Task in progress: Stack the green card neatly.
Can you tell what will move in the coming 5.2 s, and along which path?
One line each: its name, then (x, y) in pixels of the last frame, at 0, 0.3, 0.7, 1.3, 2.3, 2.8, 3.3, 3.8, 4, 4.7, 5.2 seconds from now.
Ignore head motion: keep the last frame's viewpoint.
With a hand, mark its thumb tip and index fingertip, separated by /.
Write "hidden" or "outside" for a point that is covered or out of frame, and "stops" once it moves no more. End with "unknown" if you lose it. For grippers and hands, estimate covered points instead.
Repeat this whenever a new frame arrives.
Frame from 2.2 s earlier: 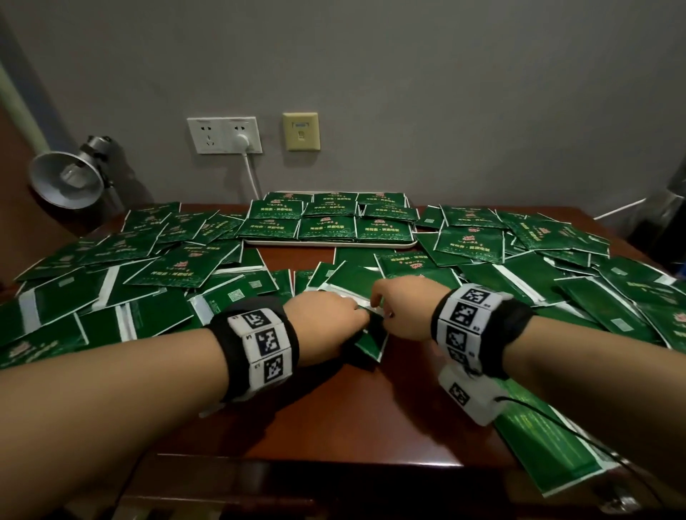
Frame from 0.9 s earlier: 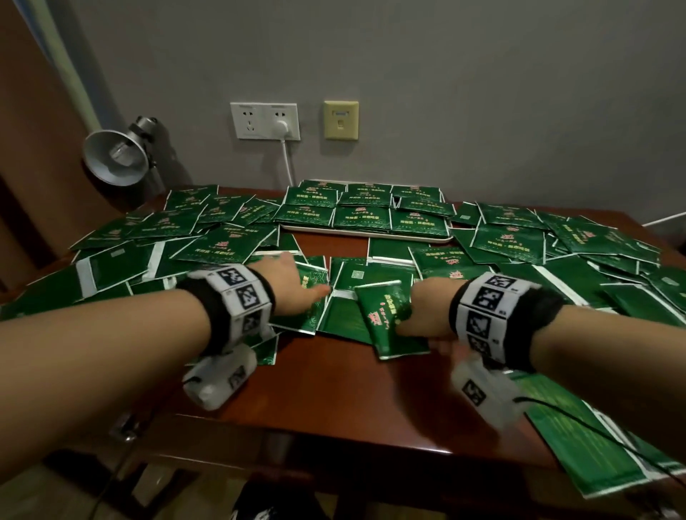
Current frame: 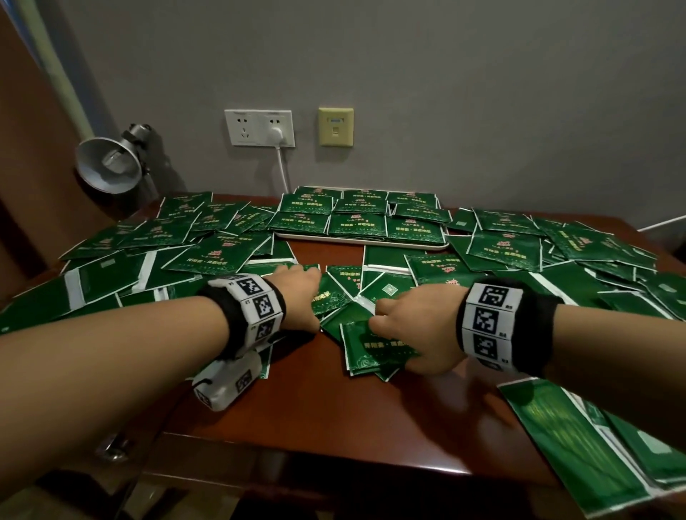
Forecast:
green card packet: (377, 346) (385, 325) (428, 264) (370, 176) (398, 191) (412, 198) stops
green card packet: (325, 295) (324, 277) (341, 255) (329, 178) (316, 190) stops
green card packet: (370, 303) (370, 303) (370, 303) (370, 303) (370, 303) (408, 294) (386, 261) (349, 260) (352, 261) (344, 266) (338, 288)
green card packet: (439, 268) (439, 268) (439, 268) (439, 268) (439, 268) (437, 256) (423, 261) (400, 239) (411, 280) (397, 275) (389, 273)
left hand: (319, 326)/(314, 294) (312, 306)/(313, 277) (324, 276)/(333, 249) (313, 187)/(322, 171) (381, 244)/(388, 233) (399, 307)/(415, 280) (359, 262)/(354, 266) (356, 278)/(347, 273) (355, 294)/(360, 272) (343, 285)/(359, 261) (339, 288)/(348, 276)
right hand: (405, 366)/(383, 330) (414, 351)/(397, 317) (448, 286)/(440, 260) (385, 186)/(383, 172) (380, 224)/(381, 220) (434, 267)/(431, 253) (420, 272)/(431, 246) (403, 224)/(400, 220) (412, 270)/(409, 259) (413, 254)/(406, 253) (398, 277)/(418, 275)

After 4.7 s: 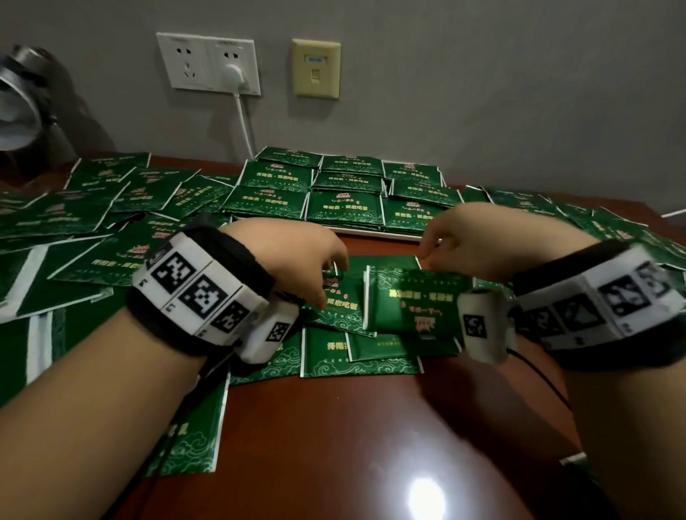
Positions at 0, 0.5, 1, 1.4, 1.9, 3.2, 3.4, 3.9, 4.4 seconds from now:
green card packet: (338, 303) (326, 333) (328, 335) (353, 329) (343, 289) (354, 162) (353, 158) (345, 161) (345, 161)
green card packet: (416, 303) (398, 291) (409, 286) (405, 288) (391, 293) (406, 172) stops
left hand: (330, 303)/(350, 264) (323, 305)/(335, 285) (349, 323)/(330, 285) (335, 375)/(352, 290) (320, 324)/(352, 258) (342, 172)/(364, 148) (341, 166)/(360, 145) (311, 199)/(328, 189) (304, 150)/(308, 150)
right hand: (429, 260)/(418, 257) (404, 289)/(430, 285) (459, 285)/(461, 271) (436, 322)/(407, 268) (422, 312)/(410, 277) (418, 167)/(417, 152) (428, 181)/(428, 168) (451, 303)/(451, 260) (384, 186)/(387, 164)

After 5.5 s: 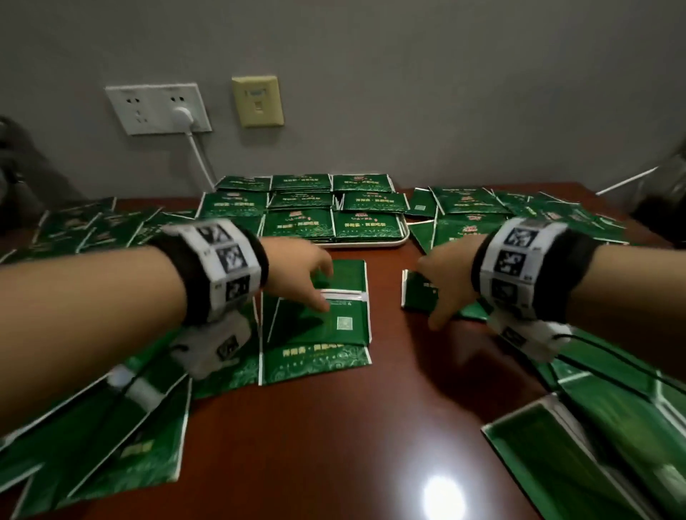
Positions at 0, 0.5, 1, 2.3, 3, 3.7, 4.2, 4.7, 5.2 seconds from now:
green card packet: (332, 303) (333, 300) (336, 328) (306, 317) (299, 255) (315, 186) (298, 193) stops
green card packet: (423, 294) (391, 333) (389, 367) (376, 371) (394, 273) (355, 216) (367, 221) stops
green card packet: (313, 357) (313, 357) (313, 357) (313, 357) (313, 357) (313, 357) (299, 325) (315, 410) (326, 453)
left hand: (330, 307)/(328, 275) (303, 330)/(318, 320) (323, 343)/(313, 315) (309, 359)/(287, 323) (288, 286)/(283, 258) (297, 199)/(310, 184) (248, 340)/(252, 309) (164, 428)/(160, 362) (135, 434)/(102, 388)
right hand: (427, 328)/(438, 289) (393, 356)/(376, 309) (398, 328)/(414, 289) (408, 394)/(381, 353) (421, 303)/(408, 269) (370, 228)/(359, 203) (313, 370)/(311, 313) (325, 446)/(314, 378) (303, 508)/(290, 367)

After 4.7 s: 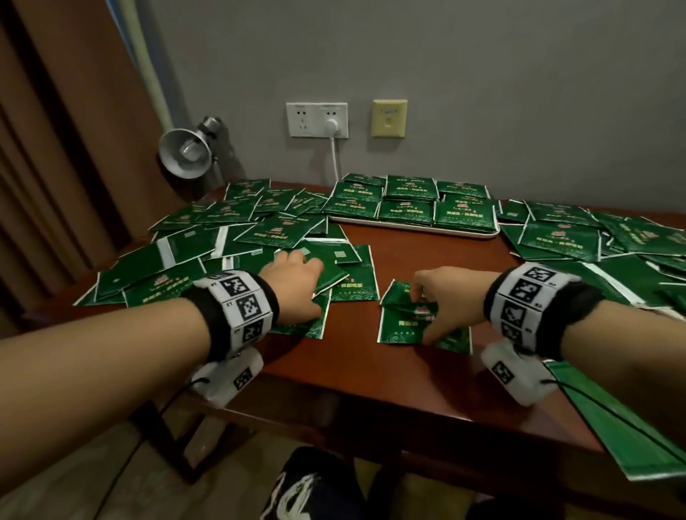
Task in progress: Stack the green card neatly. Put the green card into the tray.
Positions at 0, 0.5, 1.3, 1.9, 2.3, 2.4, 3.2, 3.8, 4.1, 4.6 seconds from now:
green card packet: (416, 319) (421, 348) (453, 314) (454, 328) (466, 327) (466, 327) (470, 304) (446, 266) (447, 234) (406, 197)
green card packet: (316, 270) (310, 272) (347, 312) (372, 322) (386, 322) (387, 315) (402, 314) (407, 345) (379, 237) (370, 197)
left hand: (320, 307)/(318, 272) (300, 309)/(282, 281) (310, 306)/(316, 307) (326, 295)/(326, 252) (393, 322)/(383, 293) (395, 339)/(362, 306) (394, 342)/(387, 310) (388, 366)/(388, 341) (363, 257)/(360, 237) (364, 216)/(365, 190)
right hand: (421, 342)/(416, 302) (405, 366)/(400, 293) (432, 304)/(457, 302) (435, 321)/(462, 316) (446, 317)/(462, 289) (442, 335)/(457, 294) (469, 323)/(468, 295) (444, 282)/(444, 257) (445, 248)/(447, 225) (415, 212)/(415, 199)

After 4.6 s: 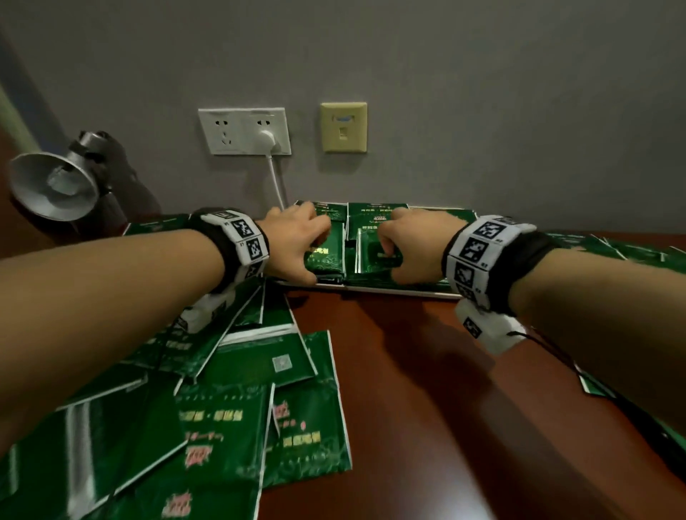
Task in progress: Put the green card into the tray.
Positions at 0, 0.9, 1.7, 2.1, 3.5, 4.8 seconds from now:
green card packet: (325, 249) (308, 254) stops
green card packet: outside outside outside outside outside (340, 396)
left hand: (318, 280)/(316, 240) (513, 442)/(513, 394) outside outside outside (321, 449)/(313, 379)
right hand: (393, 272)/(390, 251) outside/(666, 474) outside outside outside outside

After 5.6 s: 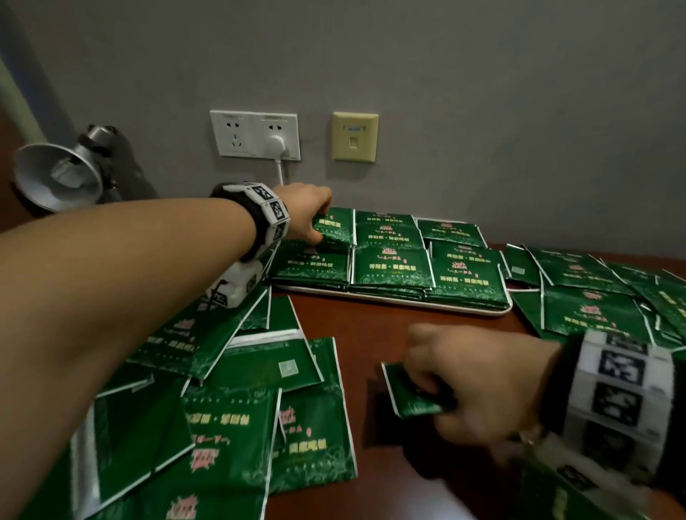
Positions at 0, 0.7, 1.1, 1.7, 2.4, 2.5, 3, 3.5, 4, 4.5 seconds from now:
green card packet: (334, 226) (319, 230) (319, 230) hidden hidden hidden hidden hidden hidden hidden
green card packet: (416, 390) (321, 257) stops
green card packet: (568, 488) (568, 488) outside outside (500, 449) (516, 447) (473, 453) (408, 484) (417, 483) (428, 494)
green card packet: hidden hidden hidden outside outside (665, 420) outside outside outside outside
left hand: (322, 241)/(323, 214) (265, 255)/(273, 243) (407, 413)/(409, 381) outside/(597, 510) (490, 433)/(487, 384) (515, 485)/(490, 402) (479, 490)/(460, 413) (382, 514)/(393, 439) outside/(387, 458) outside/(397, 486)
right hand: (434, 430)/(436, 392) (352, 288)/(357, 268) outside/(580, 455) outside (650, 451)/(677, 459) (648, 441)/(662, 446) outside outside outside outside

